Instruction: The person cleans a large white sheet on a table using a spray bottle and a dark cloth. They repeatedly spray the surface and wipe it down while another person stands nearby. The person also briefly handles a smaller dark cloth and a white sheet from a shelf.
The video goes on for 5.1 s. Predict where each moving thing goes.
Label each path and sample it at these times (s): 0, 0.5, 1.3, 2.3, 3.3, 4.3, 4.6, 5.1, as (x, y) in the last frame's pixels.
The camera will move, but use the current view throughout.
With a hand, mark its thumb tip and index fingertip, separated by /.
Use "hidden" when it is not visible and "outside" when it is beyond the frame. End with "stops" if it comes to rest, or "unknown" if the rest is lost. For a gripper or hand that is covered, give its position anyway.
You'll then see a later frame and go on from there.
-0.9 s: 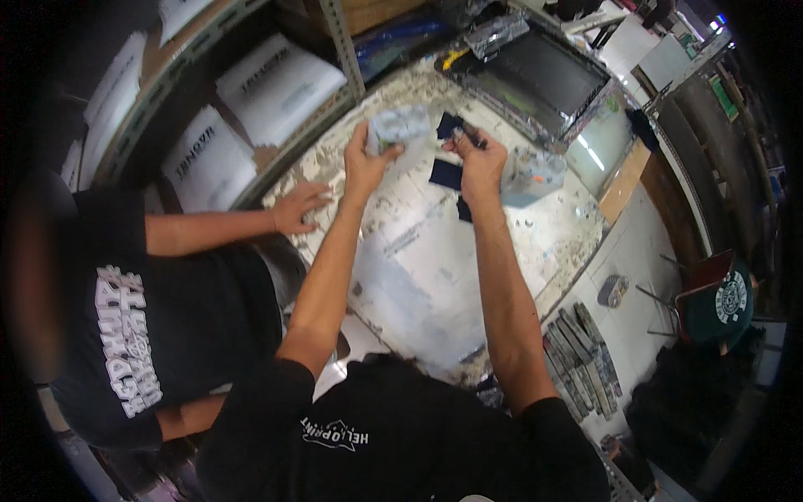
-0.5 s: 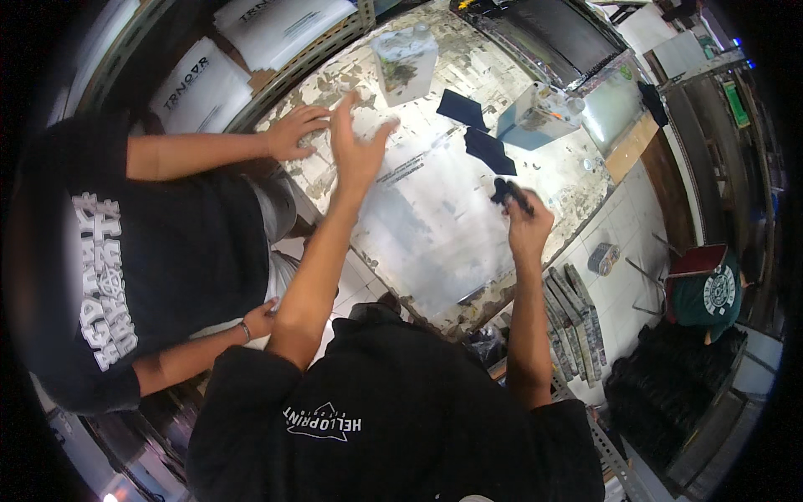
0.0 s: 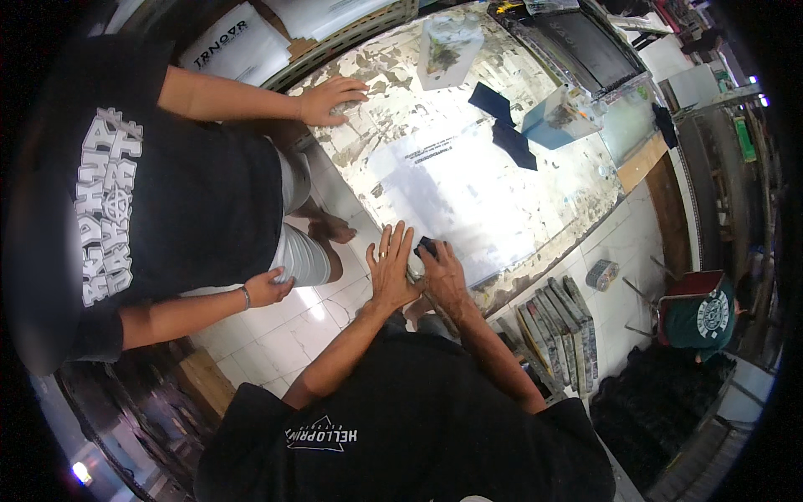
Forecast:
small dark wiping cloth: (425, 247) (440, 242) (488, 245) (434, 257) (433, 260) (498, 199) (508, 195) (473, 230)
right hand: (429, 265)/(424, 246) (445, 257)/(434, 243) (487, 255)/(482, 243) (451, 263)/(441, 253) (439, 272)/(429, 261) (496, 211)/(492, 198) (507, 208)/(503, 195) (481, 240)/(472, 230)

